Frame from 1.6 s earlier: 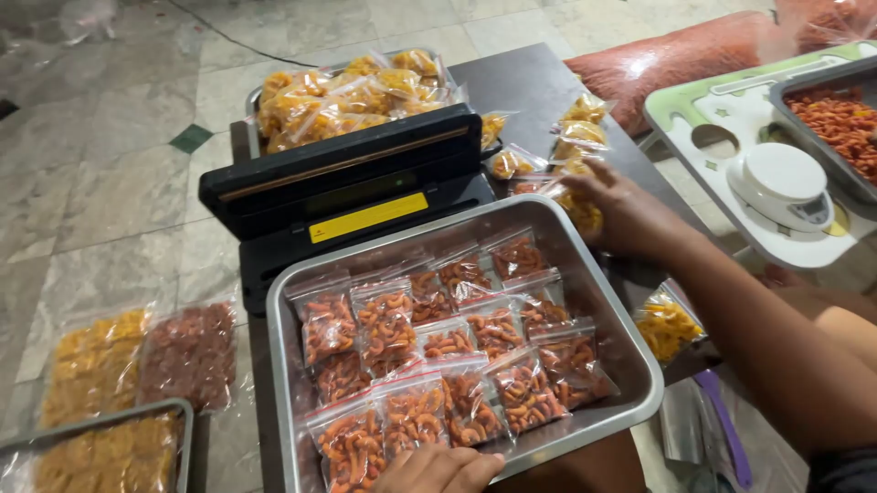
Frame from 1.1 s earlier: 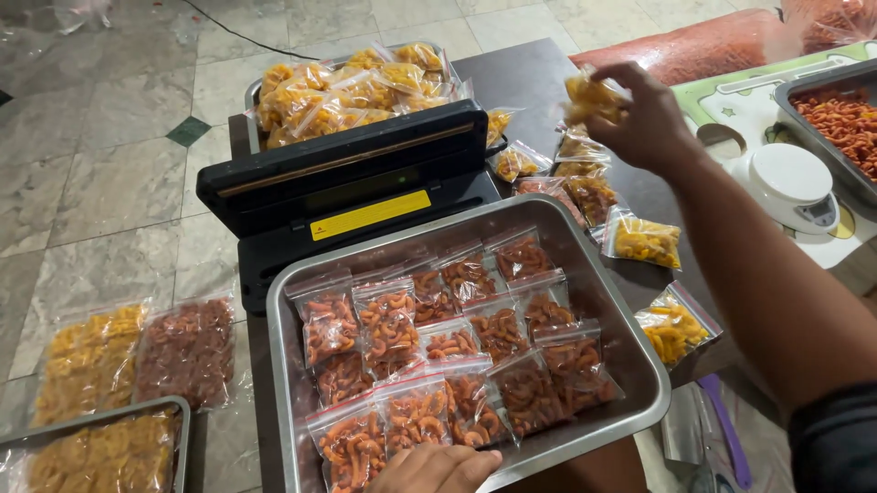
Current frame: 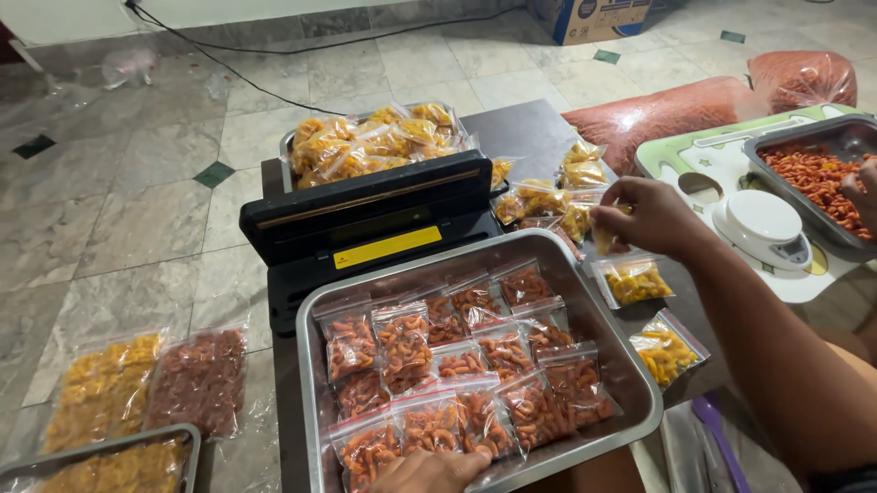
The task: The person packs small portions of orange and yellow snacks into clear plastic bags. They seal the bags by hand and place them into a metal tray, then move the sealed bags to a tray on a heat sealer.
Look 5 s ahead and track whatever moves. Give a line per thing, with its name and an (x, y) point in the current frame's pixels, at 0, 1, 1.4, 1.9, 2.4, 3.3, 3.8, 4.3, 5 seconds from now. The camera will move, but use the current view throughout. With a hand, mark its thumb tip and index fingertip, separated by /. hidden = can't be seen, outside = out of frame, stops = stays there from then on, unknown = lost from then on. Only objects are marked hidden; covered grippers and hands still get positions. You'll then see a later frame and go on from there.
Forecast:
small zip bag of yellow snacks: (607, 230) (451, 439) (475, 440) (463, 444) (452, 457) (461, 461) (475, 476) (465, 481) (462, 435)
left hand: outside/(502, 466) (465, 461)/(432, 384) (486, 462)/(406, 365) (479, 460)/(455, 451) (475, 454)/(465, 443) (455, 439)/(455, 446) (498, 463)/(492, 465) (450, 467)/(451, 470) (346, 464)/(353, 462)
right hand: (591, 212)/(603, 217) (501, 449)/(478, 382) (481, 467)/(478, 428) (493, 475)/(478, 408) (493, 438)/(491, 435) (499, 434)/(503, 438) (498, 452)/(507, 454) (503, 448)/(511, 451) (506, 375)/(501, 347)

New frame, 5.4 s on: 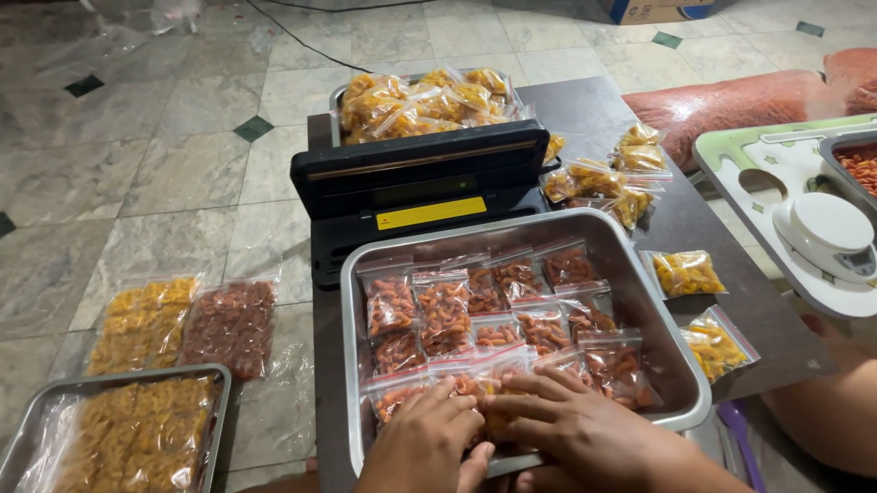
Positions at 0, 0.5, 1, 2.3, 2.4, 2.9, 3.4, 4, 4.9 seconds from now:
small zip bag of yellow snacks: (499, 411) (515, 404) (542, 406) stops
small zip bag of orange snacks: (595, 205) (595, 205) (606, 205) (514, 410) (520, 400) (496, 420) (496, 419) (497, 437) (494, 408)
left hand: (487, 453)/(480, 420) (502, 440)/(485, 387) (491, 419)/(483, 406) (513, 426)/(515, 389) (518, 415)/(508, 372) (516, 420)/(503, 427) (522, 422)/(515, 394) (520, 426)/(517, 430) (505, 457)/(486, 372)
right hand: (517, 487)/(482, 429) (635, 243)/(629, 221) (638, 238)/(617, 202) (531, 444)/(527, 345) (532, 423)/(535, 350) (543, 407)/(538, 414) (546, 409)/(546, 418) (534, 426)/(537, 430) (561, 395)/(550, 405)

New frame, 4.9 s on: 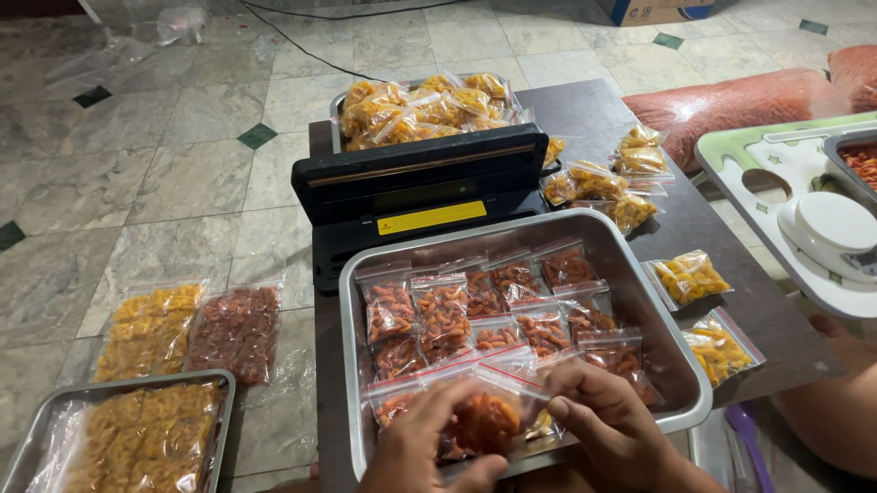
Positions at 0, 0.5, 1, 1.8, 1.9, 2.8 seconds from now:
small zip bag of orange snacks: (489, 416) (493, 415) (524, 410) (521, 414) (522, 414) (494, 417)
left hand: (501, 465)/(482, 380) (480, 436)/(466, 375) (500, 428)/(491, 362) (525, 430)/(509, 387) (536, 440)/(521, 410) (507, 426)/(486, 381)
right hand: (555, 403)/(545, 412) (555, 429)/(538, 399) (546, 437)/(545, 371) (534, 425)/(530, 405) (535, 419)/(538, 403) (506, 440)/(520, 378)

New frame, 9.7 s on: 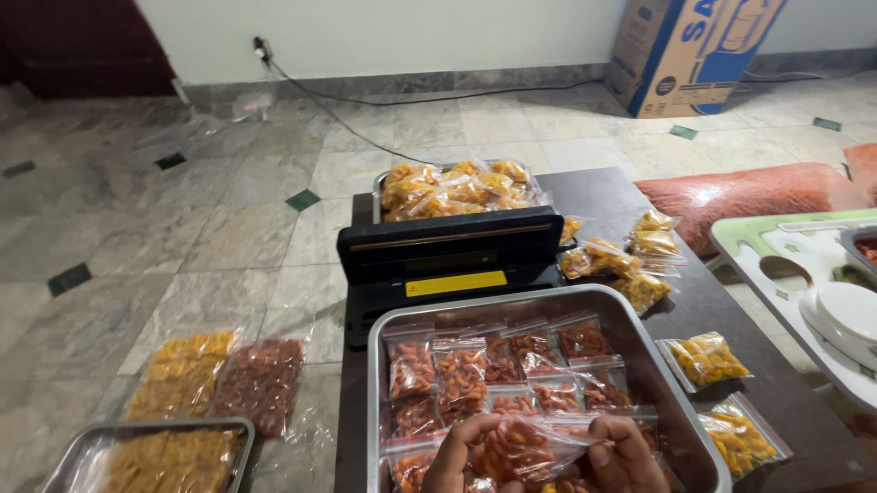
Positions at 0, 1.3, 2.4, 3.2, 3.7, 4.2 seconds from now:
small zip bag of orange snacks: (521, 451) (529, 488) (534, 471) (493, 486) (515, 492) (565, 462)
left hand: (521, 479)/(499, 421) outside/(518, 434) outside/(511, 434) outside/(494, 473) outside/(505, 464) outside/(505, 448)
right hand: (593, 449)/(586, 448) (544, 476)/(553, 414) outside/(543, 446) (532, 482)/(566, 492) outside/(522, 486) (571, 479)/(587, 480)

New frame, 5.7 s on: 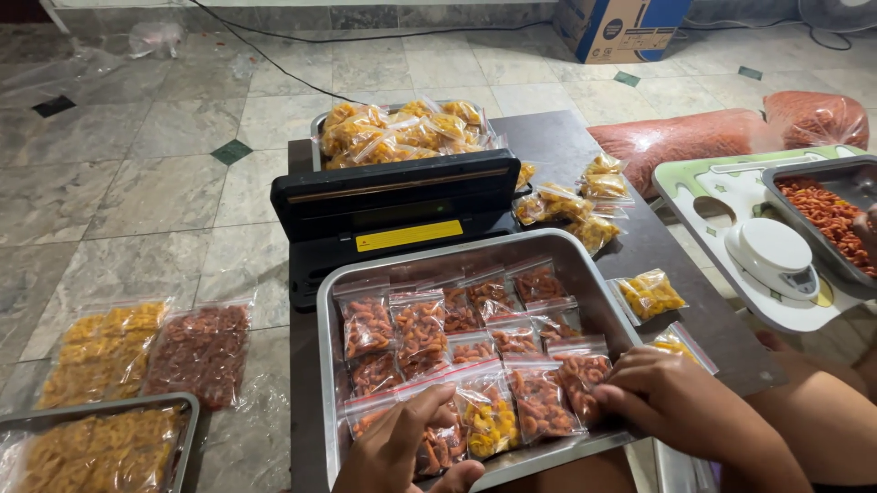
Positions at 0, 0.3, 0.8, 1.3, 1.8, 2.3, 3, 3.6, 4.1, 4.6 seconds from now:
small zip bag of yellow snacks: (563, 201) (563, 201) (563, 201) (563, 201) (557, 200) (580, 203) (520, 412) (489, 424) (487, 437) (492, 448)
left hand: (477, 465)/(449, 387) (480, 464)/(451, 387) (479, 464)/(453, 386) (486, 461)/(463, 380) (479, 458)/(460, 379) (480, 461)/(458, 381) (526, 467)/(496, 415) (485, 440)/(471, 413) (470, 466)/(477, 405) (494, 468)/(465, 388)
right hand: (595, 396)/(600, 407) (582, 424)/(567, 381) (582, 414)/(577, 393) (631, 230)/(617, 219) (553, 220)/(556, 184) (579, 211)/(581, 153) (538, 411)/(520, 385) (490, 455)/(495, 435) (501, 474)/(503, 424) (508, 472)/(489, 441)

